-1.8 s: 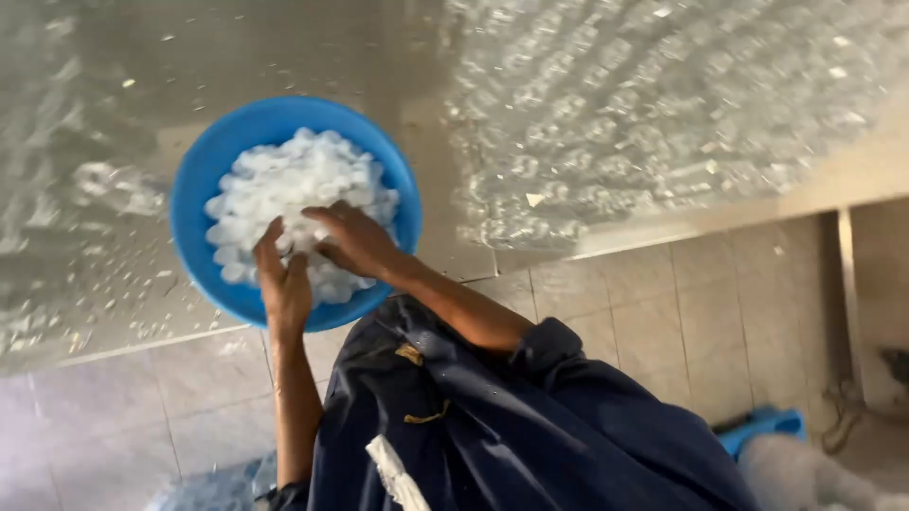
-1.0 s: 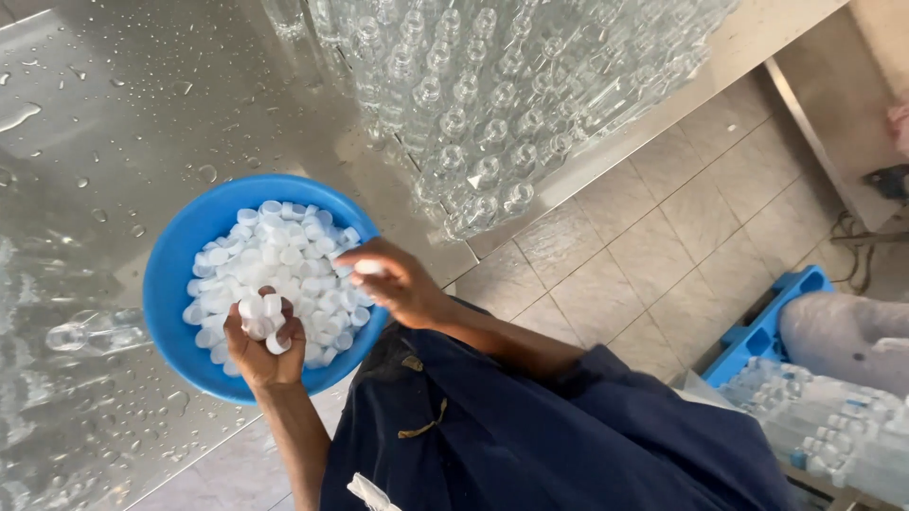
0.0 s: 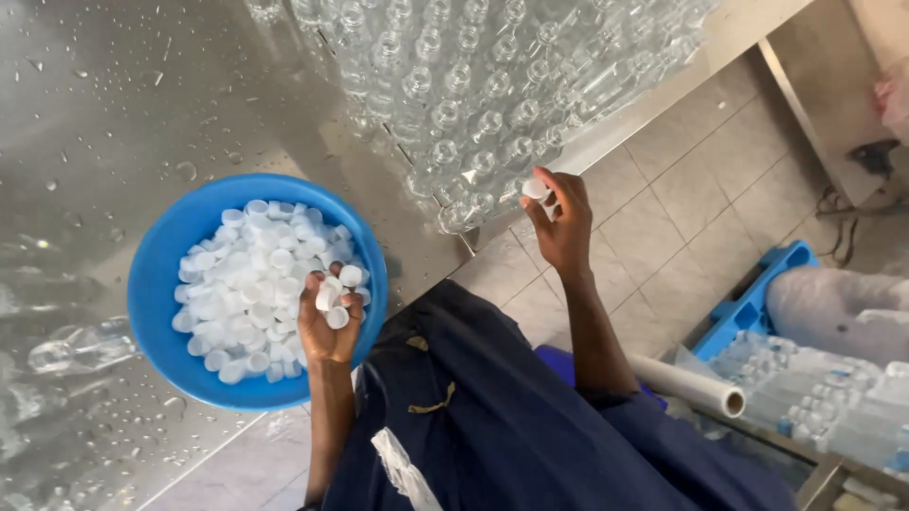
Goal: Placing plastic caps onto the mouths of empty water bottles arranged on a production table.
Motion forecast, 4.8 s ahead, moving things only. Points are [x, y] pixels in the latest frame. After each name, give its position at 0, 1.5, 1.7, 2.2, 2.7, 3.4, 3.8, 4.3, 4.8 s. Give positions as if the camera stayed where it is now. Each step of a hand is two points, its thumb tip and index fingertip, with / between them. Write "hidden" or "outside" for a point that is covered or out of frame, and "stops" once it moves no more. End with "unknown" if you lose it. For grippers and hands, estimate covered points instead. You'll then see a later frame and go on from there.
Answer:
handful of white caps: [338, 294] [445, 282] [451, 285] [403, 274] [426, 271] [394, 269] [396, 290] [388, 234] [512, 194]
white plastic cap: hidden [474, 246] [500, 220] [490, 208] [494, 190] stops
white plastic cap: hidden hidden hidden hidden hidden [573, 127] [567, 128] [565, 132] [577, 82]
left hand: [309, 281]/[319, 279] [429, 264]/[434, 262] [433, 270]/[440, 270] [388, 260]/[397, 261] [425, 239]/[425, 245] [363, 252]/[375, 252] [364, 283]/[372, 281] [364, 221]/[367, 210] [510, 171]/[525, 173]
right hand: [525, 197]/[538, 170] [474, 257]/[458, 220] [494, 230]/[487, 208] [491, 198]/[479, 200] [442, 254]/[452, 214] [578, 126]/[564, 122] [560, 128]/[548, 131] [565, 128]/[554, 126] [536, 205]/[537, 173]

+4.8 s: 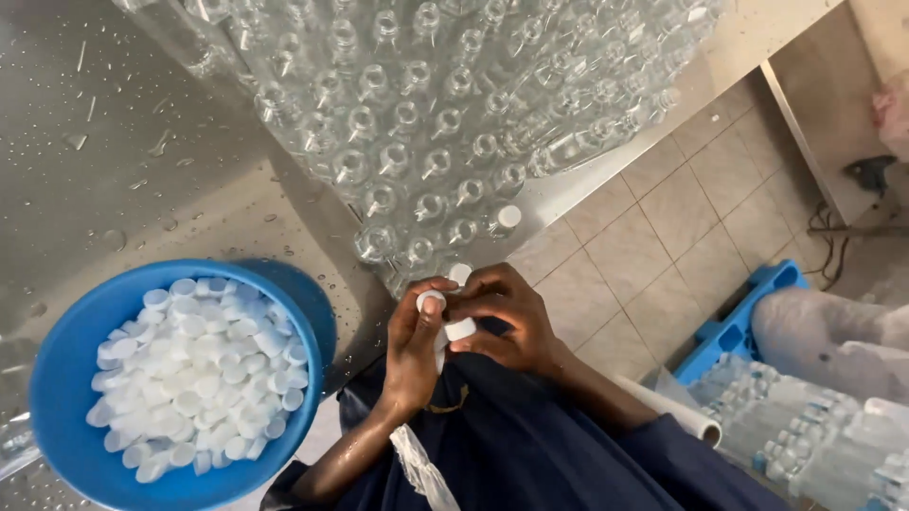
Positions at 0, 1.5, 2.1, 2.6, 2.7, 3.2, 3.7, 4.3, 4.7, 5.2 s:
handful of white caps: [432, 312] [525, 286] [270, 419] [362, 360] [380, 348] [469, 291] [355, 377] [355, 330] [424, 266] [377, 304]
white plastic cap: [460, 329] [509, 204] stops
white plastic cap: hidden [527, 253] [491, 128] [494, 144] [486, 140] [491, 128] stops
white plastic cap: hidden hidden hidden hidden hidden [475, 252] [502, 85] [502, 97] [504, 84] [504, 84]
left hand: [426, 292]/[450, 282] [505, 236]/[553, 275] [196, 427]/[236, 377] [231, 323]/[183, 310] [226, 322]/[191, 312] [444, 241]/[481, 273] [293, 362]/[334, 314] [309, 301]/[341, 278] [399, 231]/[423, 207] [336, 267]/[366, 229]
right hand: [456, 330]/[457, 291] [535, 264]/[513, 235] [489, 130]/[480, 118] [491, 139]/[480, 136] [486, 134]/[475, 132] [491, 267]/[466, 229] [498, 87]/[495, 78] [497, 86]/[489, 90] [480, 187]/[467, 160] [495, 174]/[486, 148]

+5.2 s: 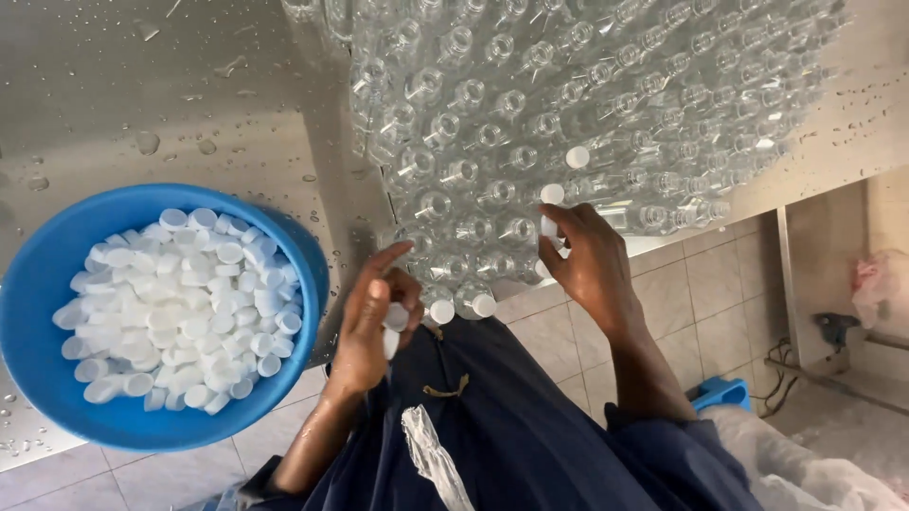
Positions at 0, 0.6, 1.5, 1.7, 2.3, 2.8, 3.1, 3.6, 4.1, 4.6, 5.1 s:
handful of white caps: [393, 326] [294, 324] [398, 297] [409, 305] [366, 333] [161, 335] [175, 310] [197, 271] [308, 311] [338, 311] [354, 296]
white plastic cap: [548, 224] [530, 226] [523, 226] [526, 223] [526, 223] [526, 223] [526, 223] [526, 223] [526, 223] hidden hidden
white plastic cap: hidden hidden hidden hidden hidden hidden hidden hidden [364, 231] [481, 230] [479, 229]
left hand: [371, 279]/[406, 245] [249, 283]/[290, 251] [403, 298]/[403, 257] [418, 300]/[415, 257] [370, 294]/[372, 277] [178, 308]/[158, 289] [260, 252]/[230, 219] [198, 257]/[193, 252] [277, 274]/[323, 271] [315, 289]/[338, 260] [339, 274]/[362, 251]
right hand: [543, 235]/[545, 209] [529, 233]/[518, 210] [513, 236]/[512, 208] [453, 296]/[452, 257] [498, 257]/[492, 248] [499, 271]/[501, 262] [490, 268]/[491, 258] [488, 246]/[484, 221] [372, 254]/[355, 218] [476, 244]/[472, 215] [473, 239]/[464, 214]

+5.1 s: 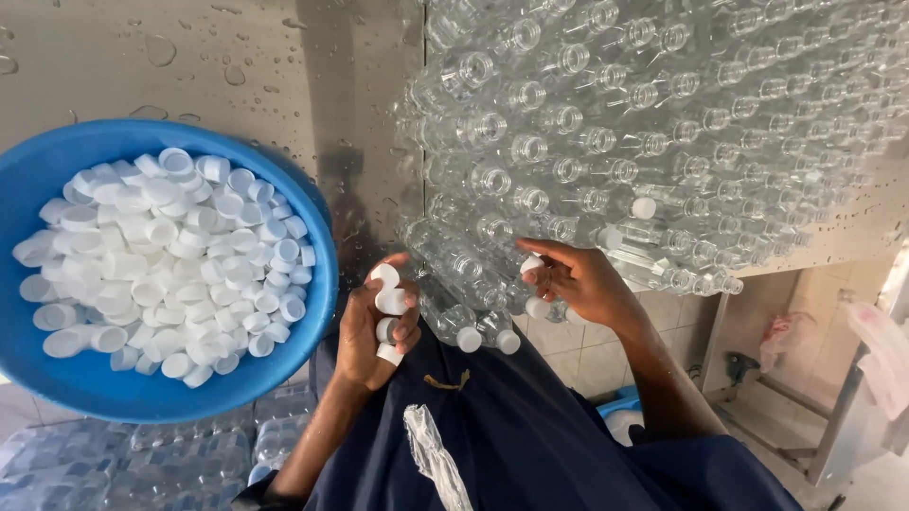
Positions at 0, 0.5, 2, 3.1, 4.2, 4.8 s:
handful of white caps: [389, 309] [389, 306] hidden [419, 364] hidden hidden
white plastic cap: [531, 265] [532, 263] [475, 264] [467, 262] stops
white plastic cap: hidden hidden hidden [520, 310] [486, 287] [496, 298]
left hand: [379, 284]/[405, 259] [383, 281]/[404, 255] [482, 284]/[478, 247] [441, 323]/[461, 301] [490, 299]/[480, 286] [513, 364]/[493, 282]
right hand: [526, 278]/[519, 245] [525, 276]/[515, 243] [483, 269]/[475, 247] [502, 310]/[510, 297] [489, 286]/[494, 281] [497, 365]/[500, 332]

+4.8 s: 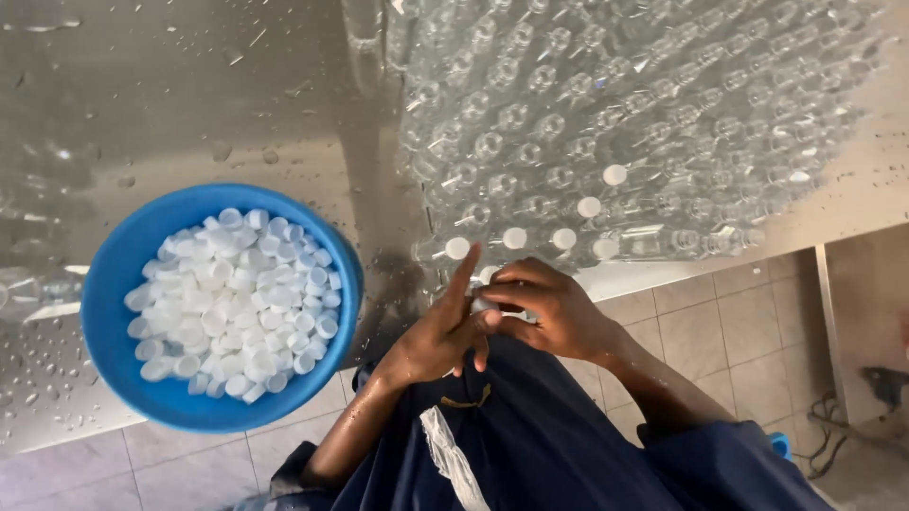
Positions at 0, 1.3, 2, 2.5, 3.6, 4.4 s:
handful of white caps: hidden hidden [470, 225] [459, 262] hidden [327, 267]
white plastic cap: [483, 305] hidden [543, 206] stops
left hand: [494, 309]/[470, 250] [522, 223]/[523, 232] [450, 159]/[477, 163] [443, 212]/[452, 220] [251, 242]/[213, 218] [300, 243]/[314, 225]
right hand: [484, 316]/[479, 285] [535, 202]/[532, 205] [500, 253]/[504, 219] [574, 208]/[561, 190] [562, 181]/[560, 174] [536, 194]/[538, 160]

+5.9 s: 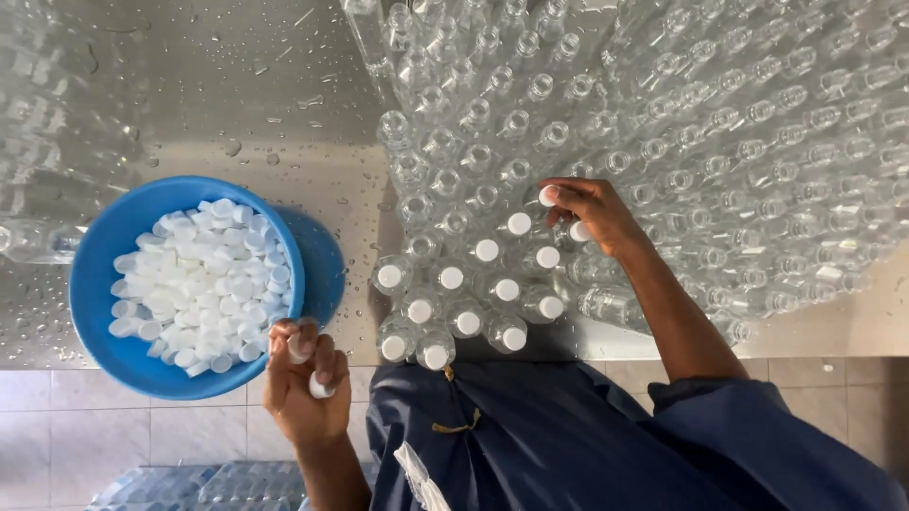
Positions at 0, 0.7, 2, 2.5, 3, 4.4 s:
handful of white caps: [310, 365] hidden [314, 305] [298, 315] [365, 290] hidden
white plastic cap: hidden [492, 326] [577, 169] [576, 171] [550, 174] hidden
left hand: [290, 342]/[296, 338] [504, 342]/[496, 310] [310, 276]/[328, 258] [290, 267]/[308, 255] [368, 300]/[355, 263] [245, 241]/[194, 206]
right hand: [551, 195]/[540, 189] [498, 334]/[478, 303] [588, 162]/[583, 165] [578, 169]/[573, 169] [487, 232]/[488, 199] [432, 250]/[436, 241]

